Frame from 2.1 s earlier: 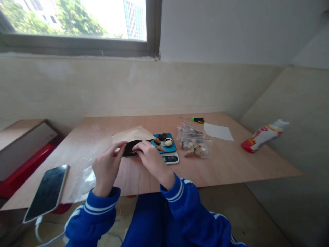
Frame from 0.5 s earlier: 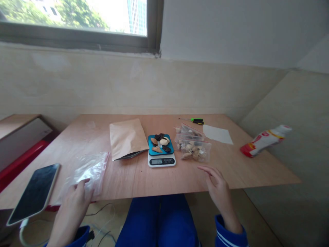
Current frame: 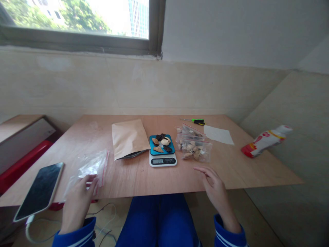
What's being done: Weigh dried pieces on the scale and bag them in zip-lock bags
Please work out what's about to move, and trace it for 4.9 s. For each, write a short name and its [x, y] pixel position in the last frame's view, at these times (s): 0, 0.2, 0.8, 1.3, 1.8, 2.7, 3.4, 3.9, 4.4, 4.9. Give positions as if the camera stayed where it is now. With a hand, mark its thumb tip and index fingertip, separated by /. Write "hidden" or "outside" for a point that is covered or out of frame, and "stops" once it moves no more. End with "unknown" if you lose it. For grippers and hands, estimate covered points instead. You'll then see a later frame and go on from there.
empty clear zip-lock bag: [86, 164] [87, 158] [143, 164] [138, 175] [128, 180] stops
dark brown dried peel piece: hidden hidden hidden hidden hidden [193, 126] [177, 125] [147, 130] hidden hidden
right hand: [202, 173]/[195, 169] [194, 172]/[186, 169] [146, 190]/[147, 169] [150, 176]/[144, 167] [160, 151]/[160, 146] [190, 132]/[191, 127] [179, 131]/[177, 126] [151, 133]/[148, 128] [161, 148]/[160, 146] [161, 134]/[162, 133]

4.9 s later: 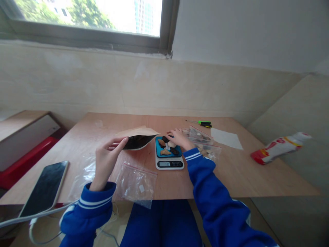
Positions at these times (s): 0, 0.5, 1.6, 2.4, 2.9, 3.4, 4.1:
black dried chunk: [168, 137] [168, 134] [179, 114] [156, 136] [167, 138] hidden hidden
right hand: [167, 135]/[168, 134] [166, 136]/[167, 134] [181, 111]/[183, 110] [158, 135]/[157, 132] [165, 138]/[165, 138] [167, 134]/[166, 133] unknown

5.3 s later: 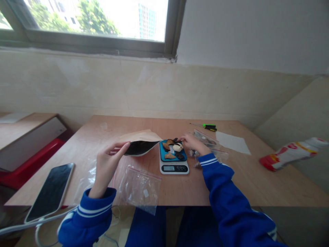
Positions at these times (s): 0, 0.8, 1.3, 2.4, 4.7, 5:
left hand: [130, 145]/[129, 144] [130, 144]/[129, 144] [131, 144]/[131, 144] [132, 147]/[131, 146] [141, 154]/[140, 151] [138, 154]/[138, 151]
right hand: [184, 141]/[177, 142] [245, 138]/[230, 133] [205, 139]/[198, 138] [186, 146]/[178, 145] unknown

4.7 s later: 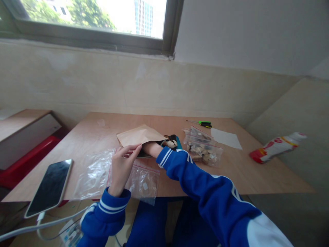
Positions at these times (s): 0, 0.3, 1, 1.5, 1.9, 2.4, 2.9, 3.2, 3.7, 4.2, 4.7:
left hand: [140, 148]/[140, 146] [138, 148]/[137, 146] [133, 147]/[133, 145] [136, 152]/[136, 150] [141, 178]/[142, 173] [136, 157]/[135, 146] [130, 140]/[128, 135] [128, 137]/[126, 133] [131, 134]/[130, 132] [135, 153]/[136, 151] [153, 192]/[156, 183]

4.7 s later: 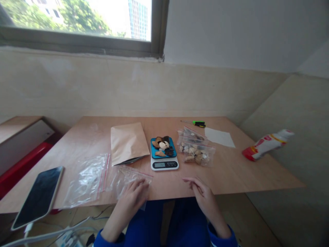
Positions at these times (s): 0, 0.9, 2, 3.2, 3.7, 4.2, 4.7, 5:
brown kraft paper pouch: [130, 143] [130, 143] [129, 139] [129, 136] [129, 137] [131, 139] stops
small thin dried slice: hidden hidden hidden hidden hidden hidden [134, 148] [159, 138]
left hand: [146, 195]/[149, 186] [143, 192]/[149, 186] [122, 156]/[123, 152] [126, 139]/[126, 139] [133, 144]/[134, 141] [124, 143]/[124, 142] [124, 143]/[125, 141] [122, 142]/[121, 141]
right hand: [192, 183]/[183, 181] [183, 158]/[174, 150] [185, 175]/[175, 169] [136, 146]/[133, 149] unknown

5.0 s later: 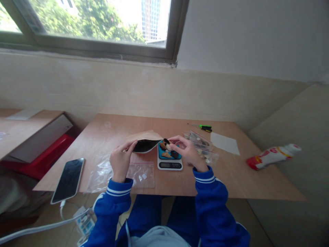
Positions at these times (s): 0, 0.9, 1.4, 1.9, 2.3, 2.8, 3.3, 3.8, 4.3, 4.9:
empty clear zip-lock bag: [141, 176] [141, 176] [141, 176] [141, 176] [141, 176] [140, 173] [152, 173] [150, 167] [155, 164] [158, 154]
left hand: [135, 143]/[134, 141] [134, 145]/[134, 143] [136, 146]/[136, 144] [137, 149]/[137, 146] [138, 160]/[139, 155] [149, 176]/[150, 177] [158, 186]/[168, 183] [154, 177]/[156, 168] [147, 170]/[150, 163] [152, 159]/[151, 149]
right hand: [169, 146]/[167, 142] [189, 161]/[186, 158] [184, 159]/[180, 155] [183, 157]/[179, 153] [184, 161]/[180, 157] [180, 164]/[175, 162] [168, 161]/[159, 164] [158, 168]/[157, 164] [164, 162]/[163, 167] [174, 157]/[176, 148]

